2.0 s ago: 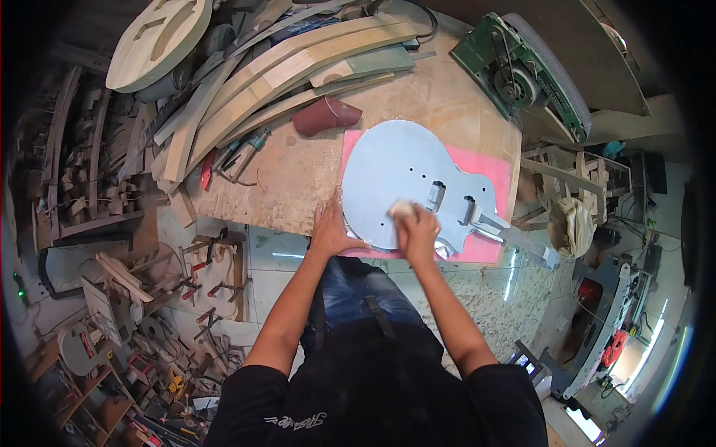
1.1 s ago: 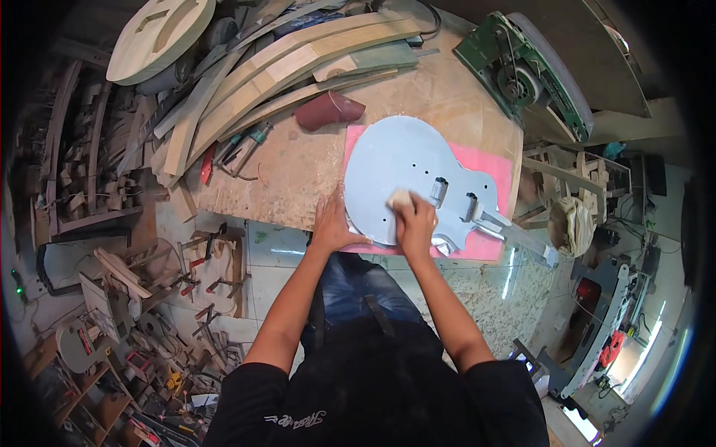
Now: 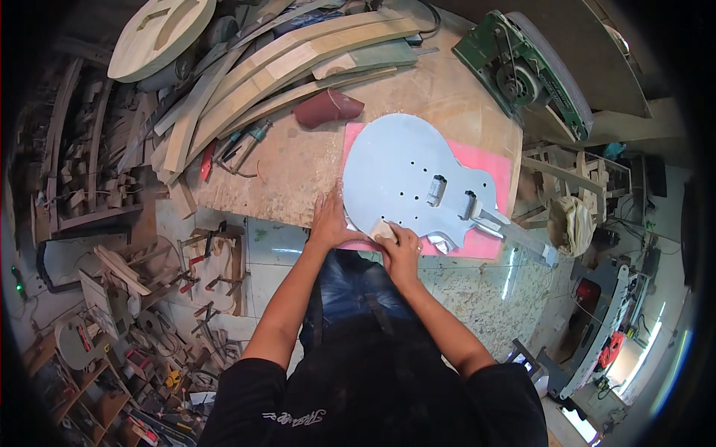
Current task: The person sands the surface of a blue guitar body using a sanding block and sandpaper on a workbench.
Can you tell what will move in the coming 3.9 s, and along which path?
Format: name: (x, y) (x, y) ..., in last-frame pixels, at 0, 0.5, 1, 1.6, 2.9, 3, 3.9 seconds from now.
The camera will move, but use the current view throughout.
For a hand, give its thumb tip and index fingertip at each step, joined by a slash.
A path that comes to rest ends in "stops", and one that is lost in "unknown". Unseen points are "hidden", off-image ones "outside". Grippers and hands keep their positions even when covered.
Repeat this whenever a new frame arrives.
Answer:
small sanding block with sandpaper: (381, 231) (379, 227) (363, 212) (392, 233) (383, 229) (419, 214) (434, 216)
left hand: (366, 241)/(337, 183) (367, 239)/(337, 182) (366, 237)/(338, 183) (364, 240)/(336, 183) (359, 240)/(344, 167) stops
right hand: (380, 243)/(376, 235) (377, 243)/(372, 234) (364, 232)/(359, 220) (401, 239)/(401, 231) (389, 236)/(388, 227) (413, 228)/(413, 218) (415, 226)/(415, 217)

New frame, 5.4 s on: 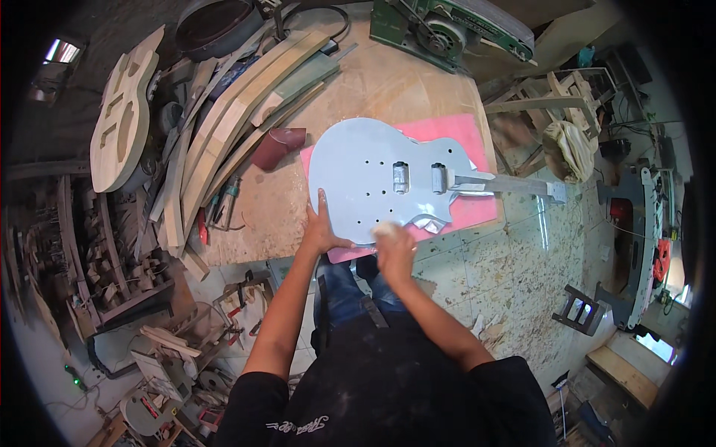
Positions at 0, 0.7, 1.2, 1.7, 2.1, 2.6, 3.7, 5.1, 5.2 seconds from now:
small sanding block with sandpaper: (385, 230) (447, 196) (432, 209) (408, 212) (415, 210) (409, 208) (415, 194) (412, 188) (410, 164)
left hand: (351, 249)/(313, 190) (344, 251)/(311, 197) (350, 235)/(345, 165) (350, 235)/(345, 163) unknown
right hand: (385, 238)/(384, 229) (424, 212)/(427, 204) (419, 219)/(426, 210) (404, 220)/(410, 214) (408, 218)/(416, 212) (407, 216)/(414, 208) (407, 204)/(411, 195) (410, 199)/(409, 192) (410, 182)/(409, 173)

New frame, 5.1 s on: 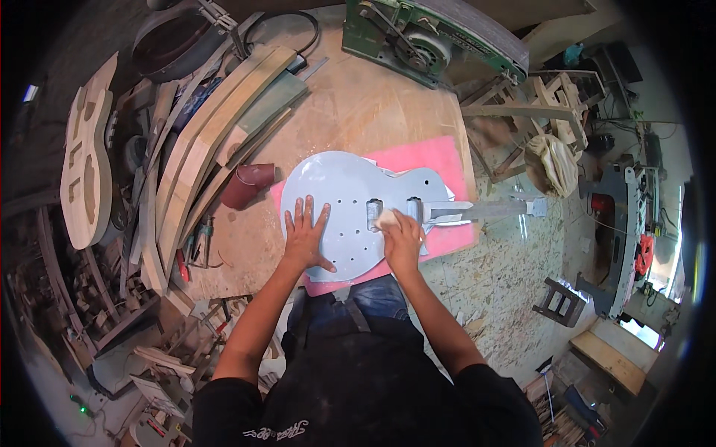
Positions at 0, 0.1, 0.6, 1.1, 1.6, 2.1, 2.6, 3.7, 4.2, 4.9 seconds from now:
small sanding block with sandpaper: (387, 220) (385, 194) (394, 179) (396, 205) (393, 225) (397, 215) (390, 190) (370, 246) (379, 236) (353, 241)
right hand: (385, 231)/(384, 224) (384, 214)/(383, 205) (391, 201)/(391, 192) (391, 215)/(392, 206) (389, 230)/(391, 221) (392, 222)/(394, 212) (387, 209)/(387, 198) (374, 252)/(374, 241) (371, 252)/(368, 242) (354, 252)/(354, 240)

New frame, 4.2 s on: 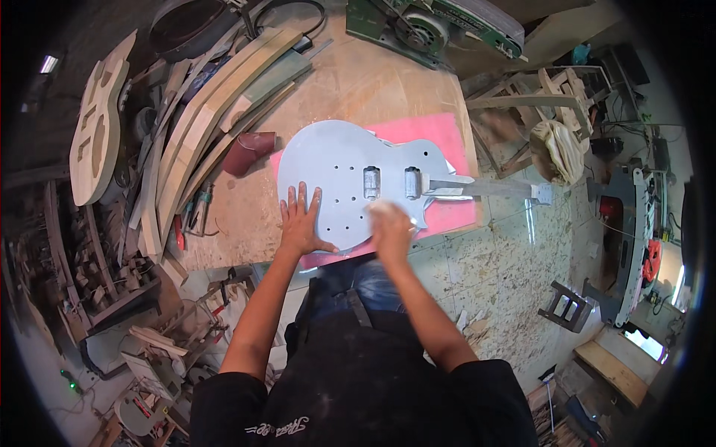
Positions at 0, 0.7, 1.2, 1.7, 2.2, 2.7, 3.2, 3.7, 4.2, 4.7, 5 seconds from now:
small sanding block with sandpaper: (379, 209) (352, 213) (369, 203) (406, 197) (412, 201) (366, 214) (353, 220) (351, 197) (336, 152) (328, 143) (328, 156)
right hand: (370, 226)/(368, 215) (352, 225)/(353, 212) (362, 219)/(363, 205) (381, 212)/(384, 199) (388, 217)/(395, 202) (363, 226)/(367, 214) (354, 231)/(354, 220) (352, 213)/(349, 204) (340, 171)/(336, 163) (333, 166)/(331, 156) (332, 175)/(329, 165)

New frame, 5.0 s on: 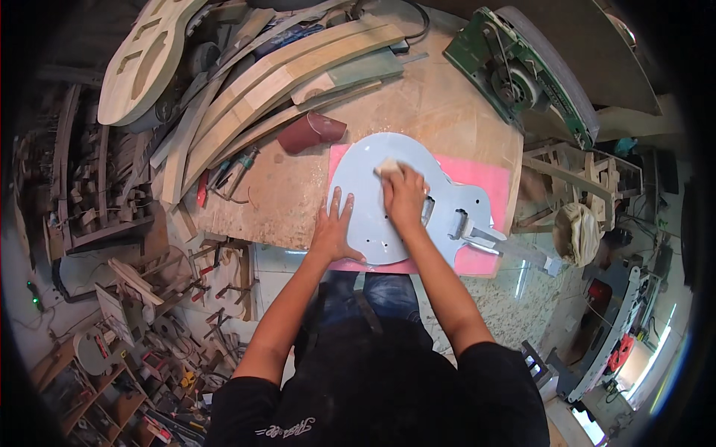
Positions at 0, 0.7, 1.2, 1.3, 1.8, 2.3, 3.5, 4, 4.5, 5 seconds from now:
small sanding block with sandpaper: (387, 169) (379, 205) (371, 210) (383, 170) (371, 145) (361, 155) (390, 139) (407, 163) (380, 188) (370, 223)
left hand: (359, 261)/(348, 194) (357, 262)/(346, 195) (360, 260)/(344, 194) (363, 257)/(338, 194) (364, 260)/(326, 205) stops
right hand: (385, 188)/(385, 177) (380, 213)/(379, 205) (373, 217)/(371, 207) (381, 189)/(381, 180) (372, 166)/(370, 154) (363, 174)/(357, 163) (386, 158)/(384, 146) (402, 181)/(404, 170) (381, 204)/(381, 192) (377, 229)/(379, 214)

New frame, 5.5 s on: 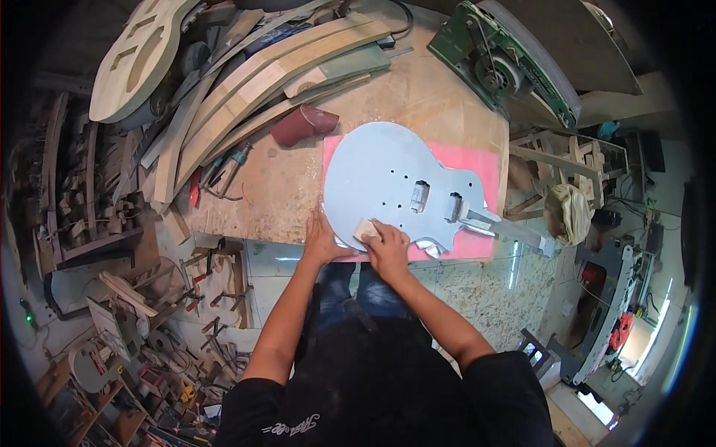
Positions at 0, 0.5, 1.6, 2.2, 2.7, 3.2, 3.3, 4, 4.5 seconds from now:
small sanding block with sandpaper: (366, 231) (373, 231) (403, 180) (458, 177) (474, 307) (477, 327) (483, 316) (484, 295) (491, 285)
left hand: (354, 254)/(318, 198) (355, 255)/(317, 198) (356, 254)/(321, 201) (343, 222)/(311, 190) (418, 256)/(425, 219) (422, 197)/(403, 162) (448, 219)/(441, 180) (433, 246)/(423, 213) (321, 229)/(287, 223)
right hand: (370, 239)/(370, 231) (376, 240)/(375, 230) (398, 192)/(401, 183) (455, 186)/(461, 179) (468, 307)/(472, 306) (472, 324)/(475, 324) (479, 318)/(482, 317) (482, 298)/(485, 295) (488, 288)/(490, 286)

